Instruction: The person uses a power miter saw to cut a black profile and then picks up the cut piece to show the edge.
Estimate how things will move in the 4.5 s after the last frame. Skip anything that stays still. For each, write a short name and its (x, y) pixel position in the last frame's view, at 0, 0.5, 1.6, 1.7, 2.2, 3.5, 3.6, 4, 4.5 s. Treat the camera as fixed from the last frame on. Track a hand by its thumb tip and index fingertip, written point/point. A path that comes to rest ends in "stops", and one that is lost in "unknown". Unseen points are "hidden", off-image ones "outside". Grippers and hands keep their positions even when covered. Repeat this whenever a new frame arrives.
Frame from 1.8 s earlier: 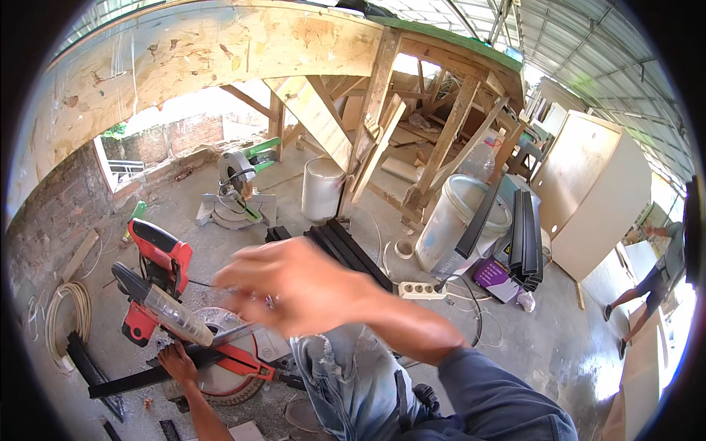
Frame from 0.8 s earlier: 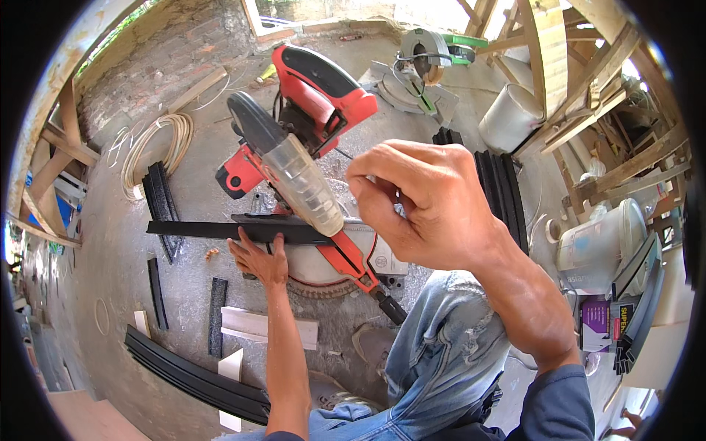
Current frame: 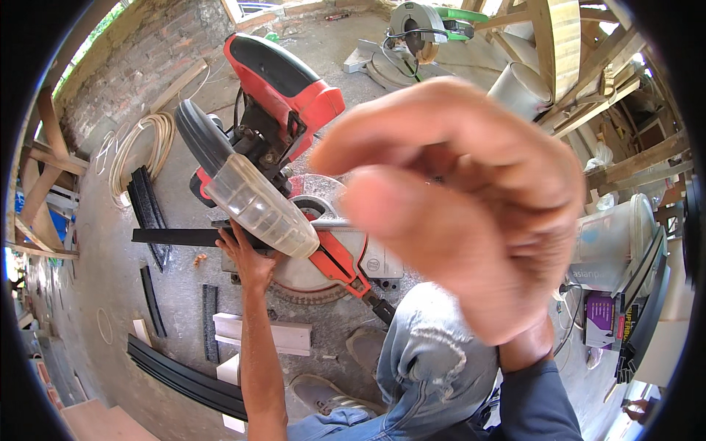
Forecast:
red and black miter saw: (254, 154) (254, 154) (296, 206) (311, 208) (319, 207) (334, 210) stops
left hand: (286, 249)/(229, 218) (285, 251)/(252, 221) (306, 243)/(241, 212) (307, 242)/(241, 210) (308, 241)/(243, 208) (307, 241)/(243, 208) (307, 241)/(244, 207) (300, 247)/(252, 208) (296, 246)/(276, 207)
right hand: (383, 197)/(387, 181) (341, 260)/(343, 251) (386, 180)/(375, 115) (405, 194)/(413, 130) (409, 190)/(428, 125) (422, 216)/(465, 162) stops

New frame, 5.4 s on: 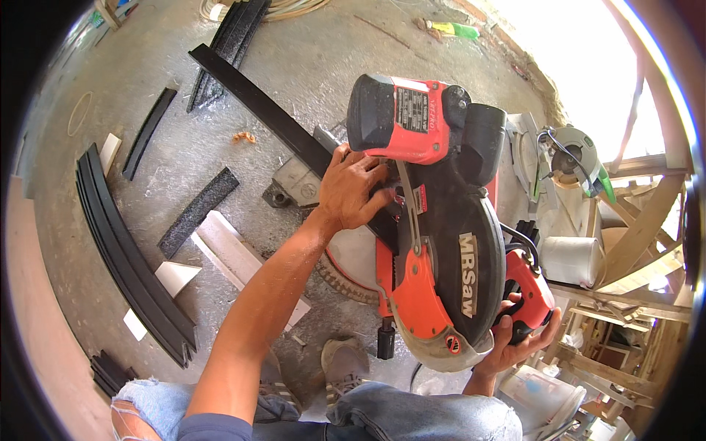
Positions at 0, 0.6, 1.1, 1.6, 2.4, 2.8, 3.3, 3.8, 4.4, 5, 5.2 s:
long black profile strip: (298, 138) (296, 137) (300, 139) (300, 138) (300, 139) (297, 139) (296, 136) (296, 135) (297, 134) (284, 122) (285, 120)
red and black miter saw: (443, 237) (456, 228) (454, 230) (455, 230) (455, 232) (455, 232) (465, 224) (473, 218) (469, 217) (454, 203) (456, 201)
left hand: (390, 200)/(381, 176) (389, 169)/(379, 168) (391, 170)/(379, 169) (388, 168)/(380, 168) (388, 170)/(378, 168) (386, 170)/(377, 169) (387, 171)/(380, 166) (388, 171)/(381, 167) (387, 169)/(381, 165) (391, 176)/(384, 169) (393, 174)/(386, 168)
right hand: (510, 316)/(560, 309) (538, 305)/(587, 290) (532, 308)/(583, 294) (534, 309)/(583, 294) (545, 318)/(583, 295) (547, 310)/(578, 278) (611, 263)/(576, 224) (617, 242)/(580, 206) (614, 245)/(579, 208) (597, 222)/(565, 198) (597, 221)/(565, 198)

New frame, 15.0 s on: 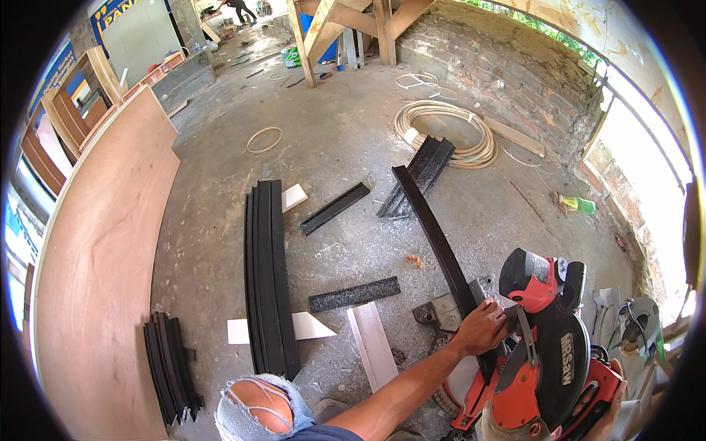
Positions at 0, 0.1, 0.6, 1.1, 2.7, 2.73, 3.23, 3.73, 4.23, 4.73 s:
red and black miter saw: (542, 356) (541, 356) (539, 358) (538, 340) (555, 339) (551, 328) (548, 337) (559, 333) (565, 319) (567, 316)
left hand: (505, 327)/(501, 321) (505, 328)/(501, 321) (505, 331)/(500, 323) (482, 315)/(483, 308) (489, 320)/(486, 317) (485, 318)/(483, 313) (504, 328)/(499, 321) stops
right hand: (628, 377)/(612, 366) (628, 377)/(612, 365) (627, 379)/(612, 366) (614, 347)/(603, 335) (590, 351)/(596, 344) (592, 350)/(594, 343) (638, 339)/(625, 334) (641, 313)/(633, 314) (636, 273)/(633, 277) (632, 271)/(635, 271)

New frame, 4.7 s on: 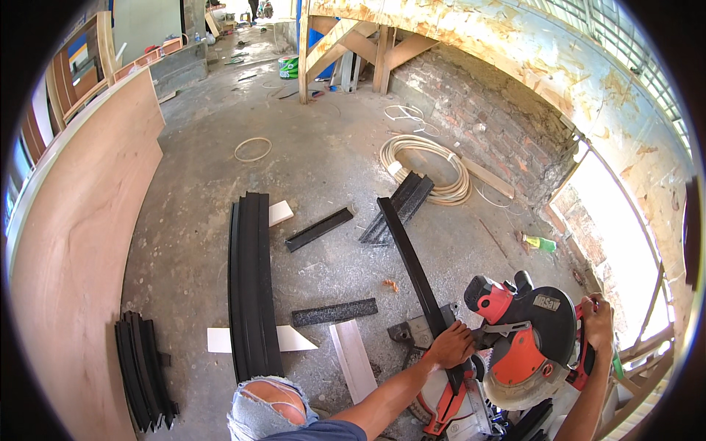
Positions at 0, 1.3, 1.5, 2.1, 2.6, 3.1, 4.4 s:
red and black miter saw: (525, 336) (522, 341) (519, 349) (510, 358) stops
right hand: (584, 301)/(588, 300) (602, 308)/(583, 330) (604, 325)/(581, 341) (595, 357)/(574, 356) (593, 366)/(574, 358) (591, 367)/(572, 357) (591, 372)/(574, 360)

